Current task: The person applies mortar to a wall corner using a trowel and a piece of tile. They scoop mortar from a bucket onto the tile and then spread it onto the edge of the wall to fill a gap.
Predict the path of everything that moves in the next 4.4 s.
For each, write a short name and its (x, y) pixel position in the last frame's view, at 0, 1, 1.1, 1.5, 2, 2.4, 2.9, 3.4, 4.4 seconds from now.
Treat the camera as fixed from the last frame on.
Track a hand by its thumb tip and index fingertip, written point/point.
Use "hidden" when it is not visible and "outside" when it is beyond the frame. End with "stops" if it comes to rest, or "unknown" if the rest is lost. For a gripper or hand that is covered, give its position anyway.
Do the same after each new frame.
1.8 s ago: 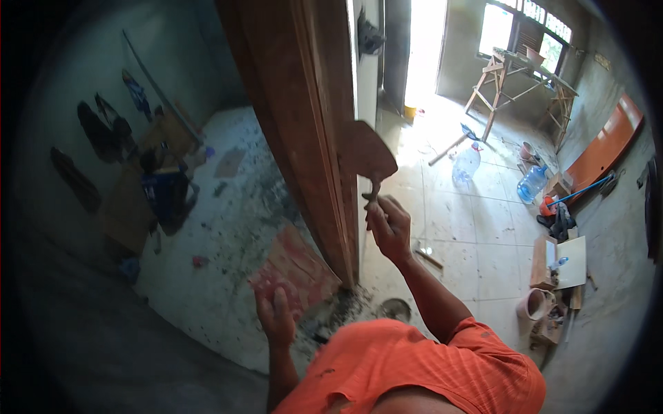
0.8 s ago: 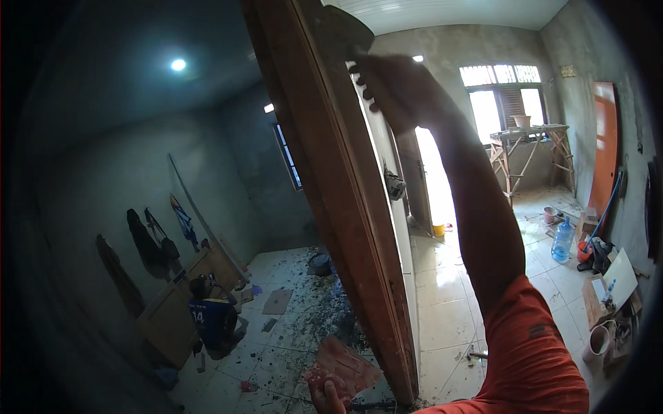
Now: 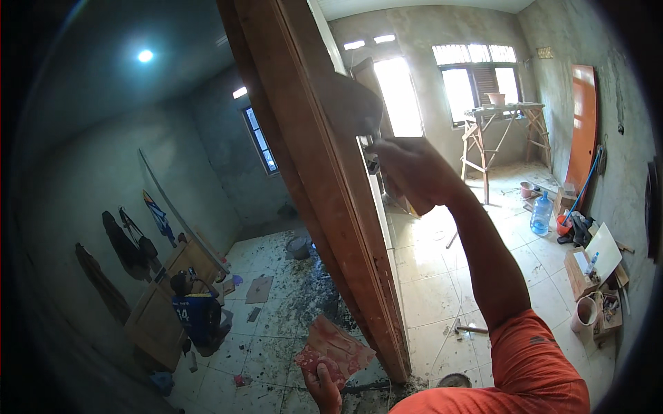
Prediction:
metal trowel: (356, 110) (425, 274) (441, 295) (504, 315) (527, 321) (542, 324) (525, 350) (522, 388) (486, 357)
red tile piece smeared with mortar: (335, 352) (374, 336) (379, 336) (393, 383) (443, 398) (446, 388) outside outside (421, 391)
left hand: (318, 364)/(319, 361) (362, 346)/(356, 340) (367, 345)/(362, 340) (387, 381)/(389, 381) (437, 401)/(432, 403) (438, 394)/(439, 394) outside outside (415, 393)/(412, 395)
right hand: (379, 144)/(377, 164) (443, 298)/(440, 298) (458, 314)/(455, 309) (516, 330)/(517, 329) (551, 339)/(554, 344) (542, 328)/(540, 339) (524, 352)/(525, 363) (512, 386)/(511, 384) (492, 361)/(495, 365)

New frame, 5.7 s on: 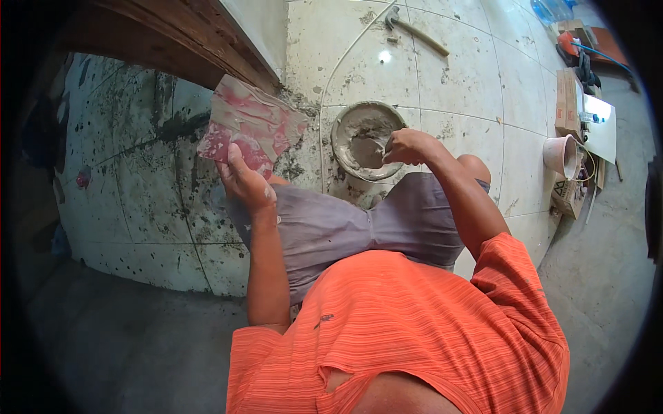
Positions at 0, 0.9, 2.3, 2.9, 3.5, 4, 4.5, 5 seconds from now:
metal trowel: (369, 152) (406, 113) (205, 20) hidden hidden hidden hidden (205, 244)
red tile piece smeared with mortar: (252, 128) (297, 164) (199, 318) (151, 280) (141, 312) (139, 326) (153, 324) (91, 263)
left hand: (229, 147)/(226, 137) (252, 173)/(259, 148) (167, 343)/(156, 306) (138, 310)/(130, 274) (132, 332)/(122, 300) (130, 342)/(118, 310) (145, 346)/(133, 313) (95, 297)/(84, 267)
right hand: (388, 158)/(396, 159) (448, 182)/(449, 151) (304, 144)/(300, 49) unknown

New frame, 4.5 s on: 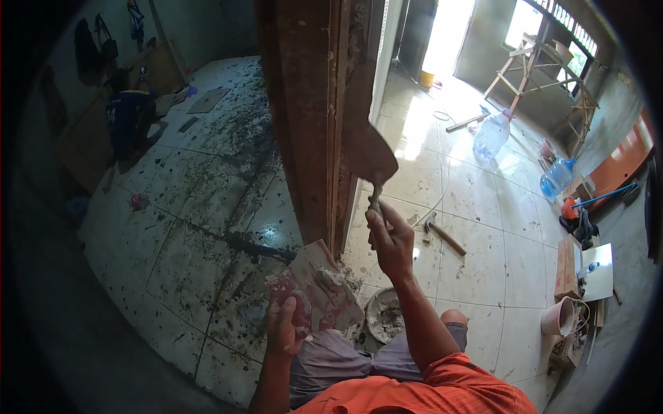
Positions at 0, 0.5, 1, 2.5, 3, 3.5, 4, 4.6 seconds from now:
metal trowel: (372, 159) (359, 274) (416, 138) (374, 207) (371, 288) (391, 278) (430, 155) (420, 118)
red tile piece smeared with mortar: (314, 291) (294, 247) (345, 297) (316, 291) (332, 290) (329, 253) (348, 299) (321, 287)
left hand: (291, 301)/(292, 284) (277, 261)/(272, 245) (320, 309)/(324, 294) (299, 301)/(297, 287) (314, 284)/(321, 272) (313, 268)/(311, 252) (327, 316)/(330, 307) (300, 302)/(301, 290)
right hand: (371, 216)/(372, 204) (387, 286)/(391, 274) (398, 207)/(413, 185) (385, 254)/(379, 246) (411, 290)/(403, 299) (415, 293)/(420, 280) (413, 227)/(422, 206) (401, 182)/(401, 169)

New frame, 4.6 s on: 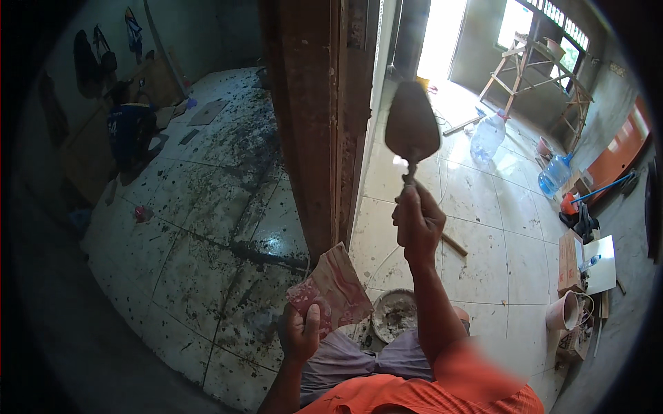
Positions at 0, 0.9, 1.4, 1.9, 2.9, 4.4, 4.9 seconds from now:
metal trowel: (412, 129) (381, 168) (382, 265) (443, 247) (443, 268) (421, 92) (390, 93)
red tile piece smeared with mortar: (330, 293) (328, 284) (357, 285) (389, 277) (391, 244) (317, 282) (309, 282)
left hand: (311, 307)/(311, 296) (308, 301)/(304, 285) (346, 280)/(346, 267) (376, 284)/(375, 270) (389, 273)/(367, 259) (315, 307)/(305, 297) (306, 306)/(295, 296)
right hand: (400, 189)/(399, 178) (389, 221)/(391, 213) (424, 271)/(417, 283) (458, 279)/(456, 277) (460, 291)/(468, 281) (460, 148)/(456, 141) (403, 158)/(398, 150)

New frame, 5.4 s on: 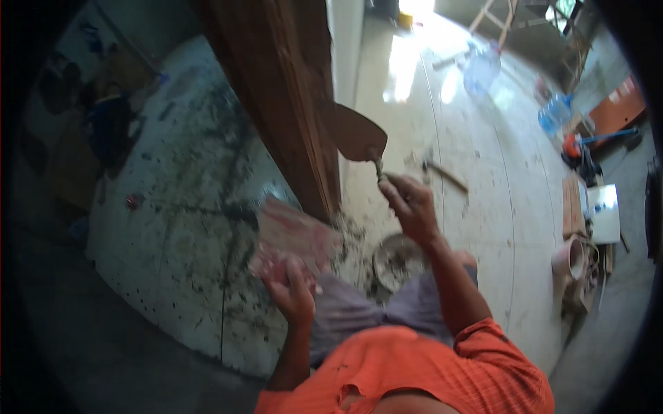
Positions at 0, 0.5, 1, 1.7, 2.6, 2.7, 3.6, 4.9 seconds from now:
metal trowel: (358, 138) (411, 240) (404, 252) (417, 238) (438, 214) (434, 205) (400, 121) outside
red tile piece smeared with mortar: (295, 244) (331, 223) (345, 225) (345, 225) (346, 234) (339, 232) (358, 281) (295, 265)
left hand: (290, 261)/(272, 251) (324, 234)/(314, 226) (339, 236)/(329, 226) (339, 234)/(329, 224) (328, 245)/(324, 230) (326, 246)/(315, 227) (330, 298)/(325, 283) (277, 284)/(269, 263)
right hand: (386, 186)/(389, 177) (421, 249)/(428, 251) (411, 251)/(419, 256) (438, 240)/(444, 245) (447, 255)/(451, 238) (449, 252)/(452, 234) (407, 197)/(421, 174) (280, 30)/(308, 13)

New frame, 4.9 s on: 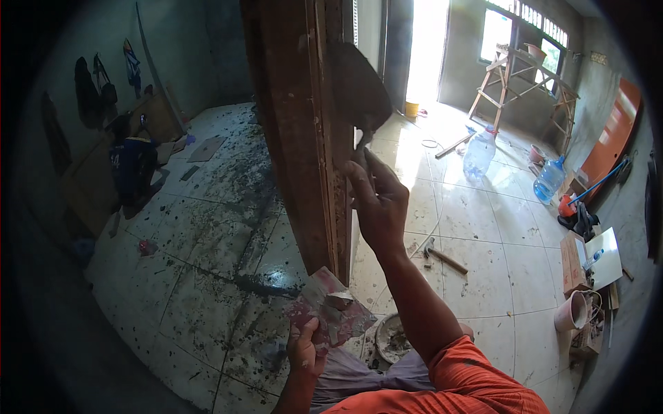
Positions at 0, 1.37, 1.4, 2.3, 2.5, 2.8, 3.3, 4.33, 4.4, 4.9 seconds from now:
metal trowel: (363, 97) (395, 81) (407, 86) (374, 203) (383, 251) (375, 269) (409, 71) (359, 28) (357, 35) (369, 137)
red tile piece smeared with mortar: (329, 312) (332, 311) (331, 312) (334, 309) (317, 294) (326, 263) (364, 295) (329, 313) stops
left hand: (315, 324)/(309, 309) (317, 325)/(310, 311) (316, 325)/(309, 311) (316, 321)/(310, 312) (306, 303)/(300, 297) (317, 279)/(312, 271) (353, 314)/(348, 304) (315, 331)/(308, 315) (313, 330)/(306, 314) (316, 324)/(308, 311)
right hand: (354, 170)/(363, 155) (383, 148)/(383, 139) (390, 149)/(389, 139) (387, 247)/(385, 241) (399, 288)/(400, 277) (405, 281)/(406, 269) (398, 158)/(404, 134) (381, 101)/(370, 103) (377, 107)/(369, 109) (382, 205)/(379, 197)

